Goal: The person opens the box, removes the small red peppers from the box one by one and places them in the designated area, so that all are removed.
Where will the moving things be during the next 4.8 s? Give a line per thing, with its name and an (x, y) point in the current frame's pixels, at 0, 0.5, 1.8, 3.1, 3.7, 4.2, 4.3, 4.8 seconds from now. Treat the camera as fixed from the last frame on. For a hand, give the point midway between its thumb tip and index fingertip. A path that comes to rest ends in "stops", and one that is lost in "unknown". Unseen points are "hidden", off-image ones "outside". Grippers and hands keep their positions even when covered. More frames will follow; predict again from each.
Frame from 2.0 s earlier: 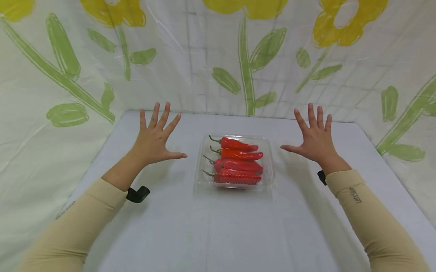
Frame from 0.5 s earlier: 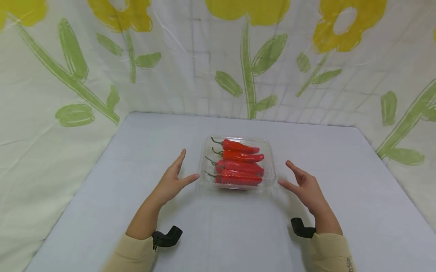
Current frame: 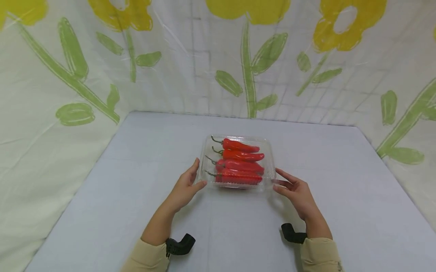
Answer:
left hand: (199, 170) (199, 173) (195, 171) (196, 170) (194, 167) (197, 158) (197, 156) (198, 153)
right hand: (271, 177) (273, 180) (270, 177) (267, 184) (269, 183) (270, 176) (269, 173) (269, 163)

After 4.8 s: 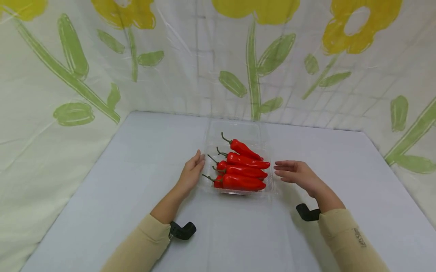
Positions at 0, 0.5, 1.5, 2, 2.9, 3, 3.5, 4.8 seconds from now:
small red pepper: (245, 150) (245, 150) (245, 150) (240, 149) (239, 155) (240, 154) (239, 143) (266, 133)
right hand: (273, 168) (266, 153) (242, 149) (238, 150) (235, 157) (235, 156) (234, 146) (263, 131)

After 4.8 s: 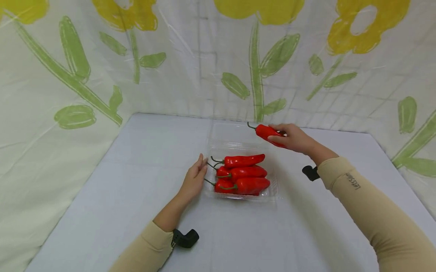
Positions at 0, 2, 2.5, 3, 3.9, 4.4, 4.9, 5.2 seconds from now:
small red pepper: (270, 135) (295, 141) (291, 144) (289, 144) (286, 143) stops
right hand: (266, 133) (295, 136) (293, 141) unknown

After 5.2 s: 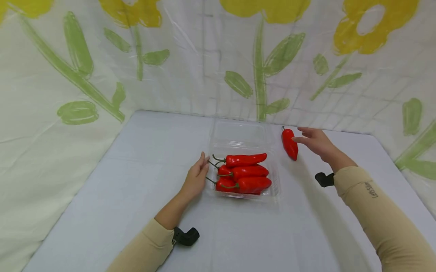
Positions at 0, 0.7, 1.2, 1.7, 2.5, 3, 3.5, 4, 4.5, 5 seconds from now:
right hand: (293, 132) (265, 142) (248, 149) (234, 158) (230, 162) (234, 161) (233, 161) (232, 159) (235, 157) (242, 154)

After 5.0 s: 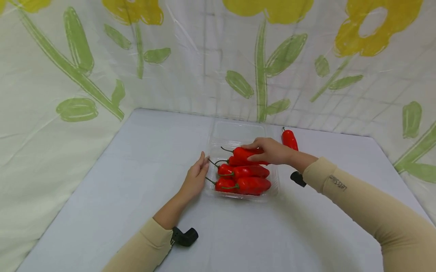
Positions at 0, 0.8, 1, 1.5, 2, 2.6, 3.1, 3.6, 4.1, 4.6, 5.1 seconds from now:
small red pepper: (250, 156) (275, 141) (279, 140) (289, 138) (300, 136) (312, 135) (313, 140) (312, 141) (310, 142) stops
right hand: (242, 154) (268, 139) (274, 137) (283, 135) (295, 131) (310, 130) (311, 135) unknown

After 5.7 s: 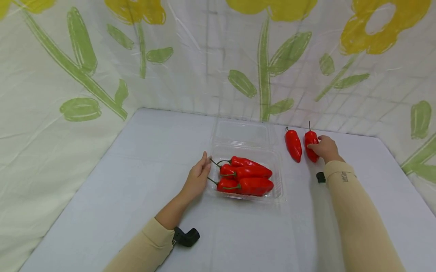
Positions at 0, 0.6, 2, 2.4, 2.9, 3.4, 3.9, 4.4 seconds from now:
right hand: (313, 143) (314, 137) (286, 145) (276, 149) (267, 158) (257, 166) (251, 175) (247, 178)

